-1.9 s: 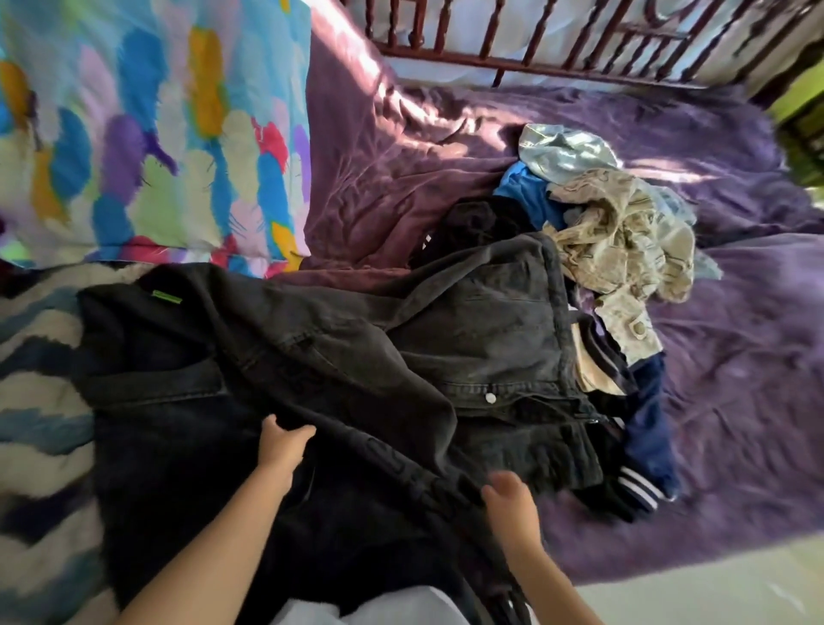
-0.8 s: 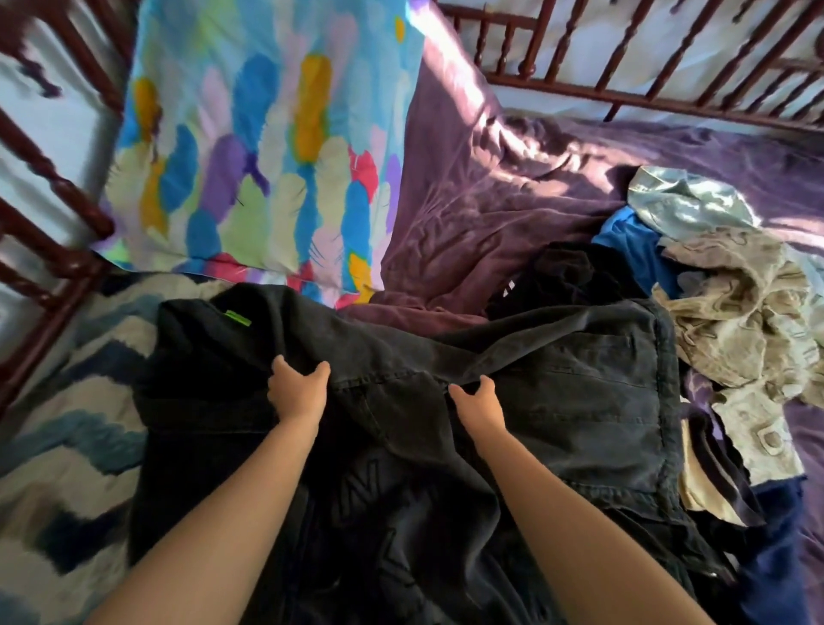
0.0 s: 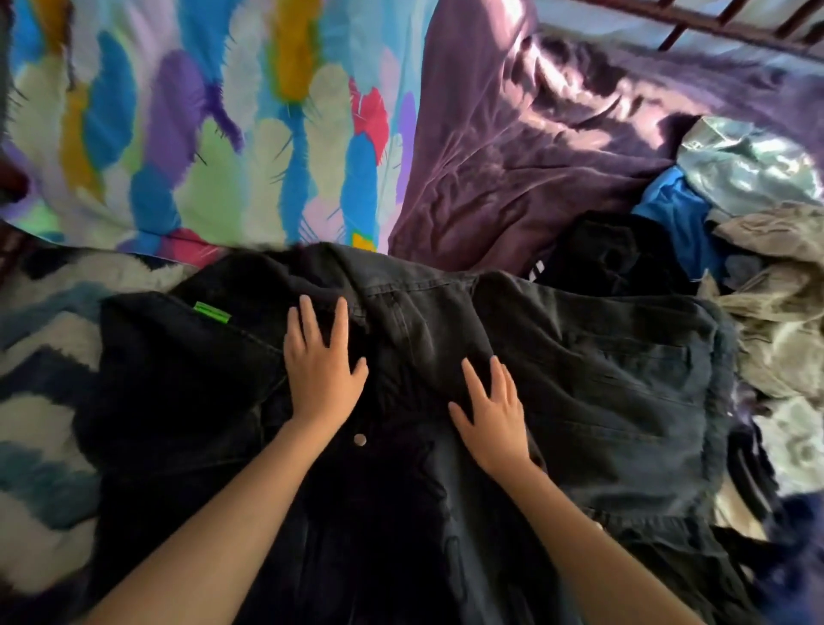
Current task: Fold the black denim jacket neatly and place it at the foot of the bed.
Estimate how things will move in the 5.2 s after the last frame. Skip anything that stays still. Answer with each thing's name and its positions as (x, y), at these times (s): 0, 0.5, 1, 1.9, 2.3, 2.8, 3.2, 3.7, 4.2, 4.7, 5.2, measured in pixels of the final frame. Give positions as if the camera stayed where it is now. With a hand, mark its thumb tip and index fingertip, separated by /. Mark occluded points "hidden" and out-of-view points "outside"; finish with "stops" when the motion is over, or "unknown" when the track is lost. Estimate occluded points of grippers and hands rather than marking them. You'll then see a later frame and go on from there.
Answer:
black denim jacket: (406, 445) (418, 484) (421, 510) (414, 492) (409, 438) (404, 412) (398, 451) (418, 492) (430, 532) outside outside
left hand: (361, 362)/(337, 302) (449, 528)/(442, 556) (388, 565)/(351, 531) (354, 428)/(341, 399) (375, 332)/(336, 315) (294, 247)/(296, 236) (368, 391)/(323, 332) (395, 600)/(388, 535) outside outside outside
right hand: (453, 401)/(469, 360) (537, 617)/(547, 596) outside (507, 516)/(513, 495) (470, 351)/(486, 343) (470, 276)/(483, 269) (422, 452)/(421, 410) outside outside outside outside

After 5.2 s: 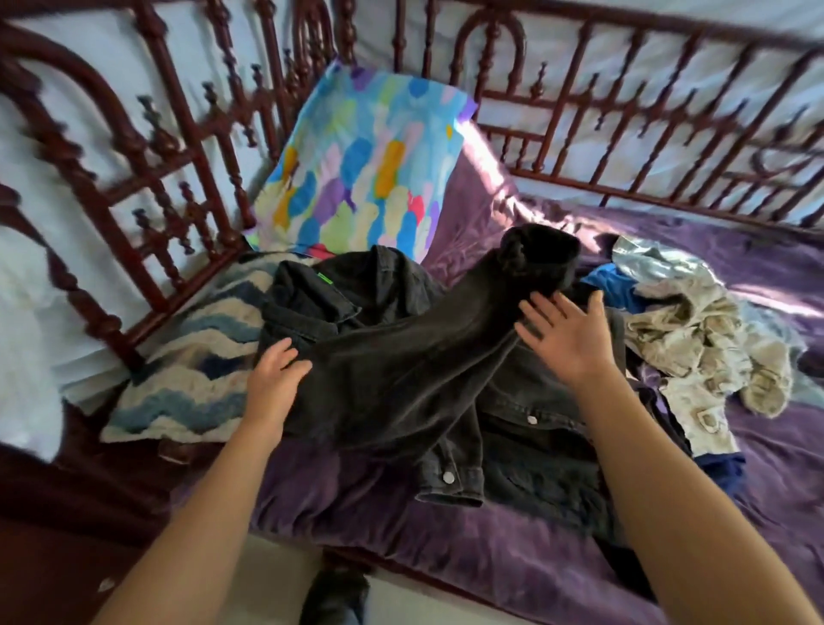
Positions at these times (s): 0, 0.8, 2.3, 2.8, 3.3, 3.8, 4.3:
black denim jacket: (425, 374) (417, 369) (390, 350) (360, 349) (352, 340) (371, 339) (464, 334)
left hand: (308, 360)/(291, 341) (290, 417)/(292, 396) (266, 338)/(245, 340) (274, 348)/(257, 351) (244, 300)/(243, 304) (276, 301)/(276, 306) (459, 301)/(449, 293)
right hand: (587, 288)/(552, 288) (410, 476)/(421, 464) (320, 298)/(325, 292) (294, 279)/(288, 254) (298, 251)/(296, 252) (319, 245)/(310, 248) (485, 242)/(464, 242)

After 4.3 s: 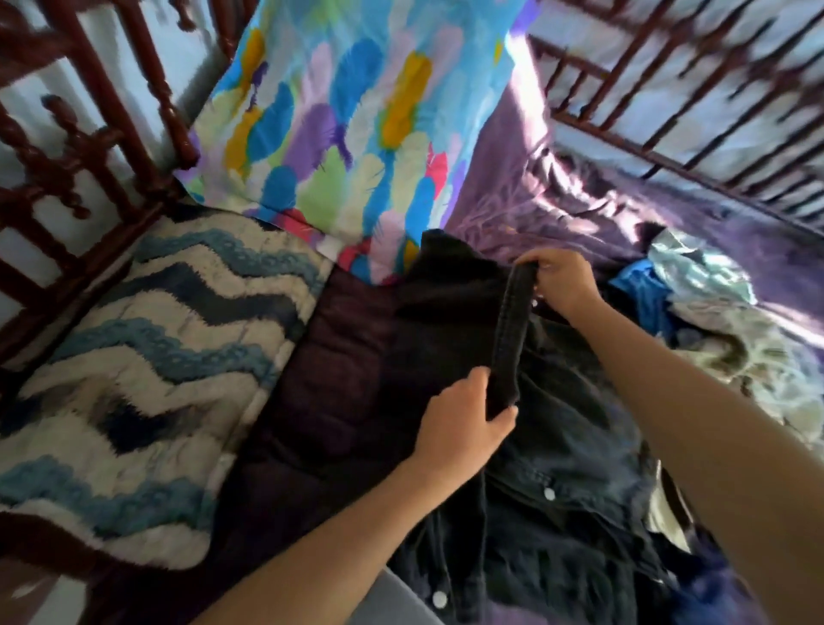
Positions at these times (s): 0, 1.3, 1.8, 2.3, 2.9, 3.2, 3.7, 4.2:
black denim jacket: (502, 425) (514, 460) (561, 477) (590, 474) (575, 471) (631, 497) (630, 510) (591, 470)
left hand: (512, 397)/(491, 366) (382, 527)/(365, 492) (515, 531)/(489, 469) outside (509, 505)/(493, 460) (570, 488)/(555, 443) (630, 446)/(635, 399) (577, 420)/(579, 357)
right hand: (545, 274)/(512, 264) (402, 609)/(428, 534) (485, 592)/(510, 531) outside (597, 512)/(606, 502) (693, 534)/(690, 516) (672, 474)/(672, 451) (613, 444)/(606, 415)

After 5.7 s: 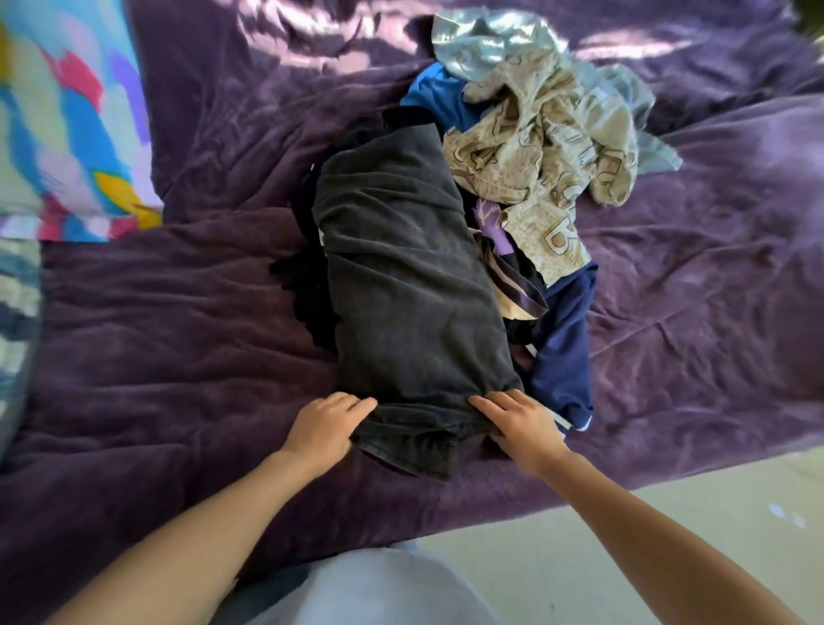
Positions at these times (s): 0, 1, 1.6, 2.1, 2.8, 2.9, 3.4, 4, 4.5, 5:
black denim jacket: (409, 296) (399, 319) (372, 271) (383, 266) (383, 259) (381, 256) (402, 250) (649, 470) outside outside
left hand: (325, 479)/(364, 422) (326, 250)/(334, 249) (318, 191)/(302, 192) (366, 327)/(374, 269) (353, 331)/(379, 256) (335, 356)/(366, 267) (317, 290)/(361, 243) (561, 360)/(658, 308) outside outside
right hand: (499, 466)/(472, 410) (541, 174)/(539, 150) (378, 313)/(394, 252) (390, 302)/(397, 250) (428, 374)/(410, 301) (420, 330)/(401, 278) (449, 283)/(431, 212) outside outside outside

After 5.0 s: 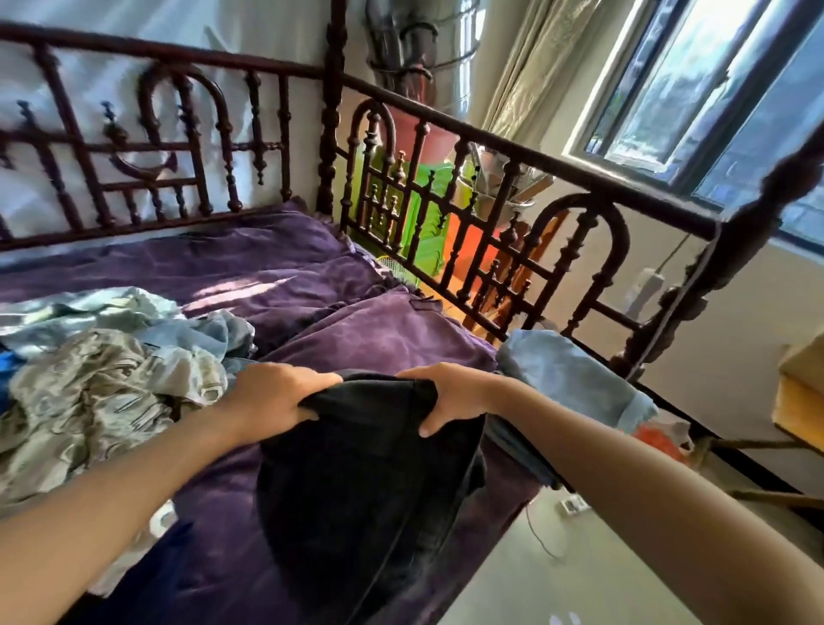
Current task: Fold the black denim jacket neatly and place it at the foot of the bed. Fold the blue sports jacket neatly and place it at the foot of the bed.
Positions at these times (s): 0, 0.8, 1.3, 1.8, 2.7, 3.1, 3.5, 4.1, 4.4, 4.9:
black denim jacket: (373, 483) (464, 299) (448, 345) (454, 330) hidden hidden hidden (401, 368) stops
blue and navy sports jacket: (135, 586) (135, 586) (135, 586) (135, 586) (135, 586) (135, 586) (135, 586) (135, 586) (135, 586) outside
left hand: (321, 414)/(347, 369) (414, 318)/(437, 296) (433, 361)/(443, 351) (402, 382)/(388, 369) unknown
right hand: (418, 432)/(387, 387) (459, 328)/(452, 314) (454, 350)/(439, 337) (445, 344)/(437, 340) outside outside outside outside (239, 592)/(221, 607) (247, 576)/(242, 583)

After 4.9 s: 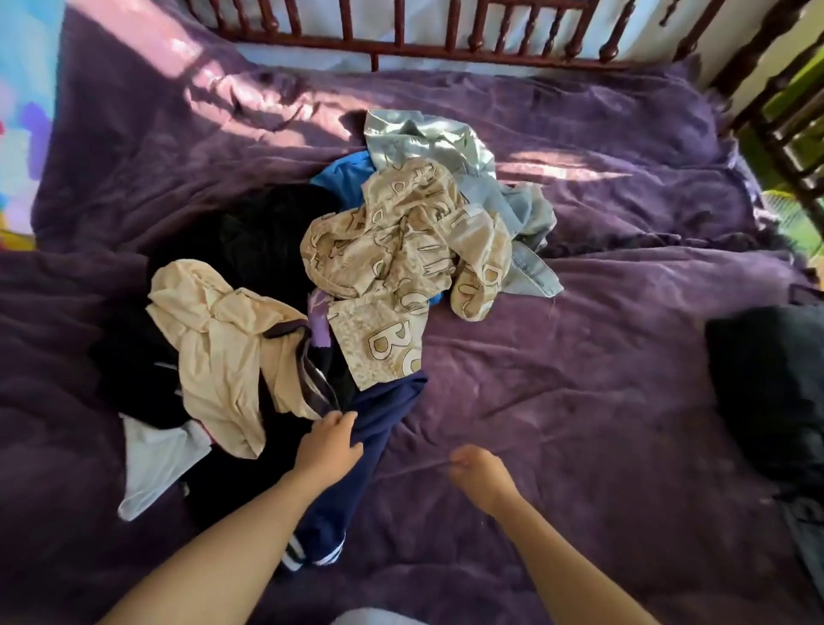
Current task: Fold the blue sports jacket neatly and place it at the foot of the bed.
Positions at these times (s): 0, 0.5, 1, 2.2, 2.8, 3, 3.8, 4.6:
blue and navy sports jacket: (354, 457) (361, 438) (323, 467) outside outside outside (233, 363) (259, 347)
left hand: (360, 437)/(351, 406) (380, 458)/(380, 443) (307, 515)/(316, 510) outside outside outside (68, 449)/(87, 445) (59, 413)/(45, 410)
right hand: (454, 471)/(447, 471) (455, 453)/(452, 443) (382, 465)/(359, 415) outside outside (77, 111)/(66, 141) (219, 420)/(223, 417) (199, 394)/(207, 372)

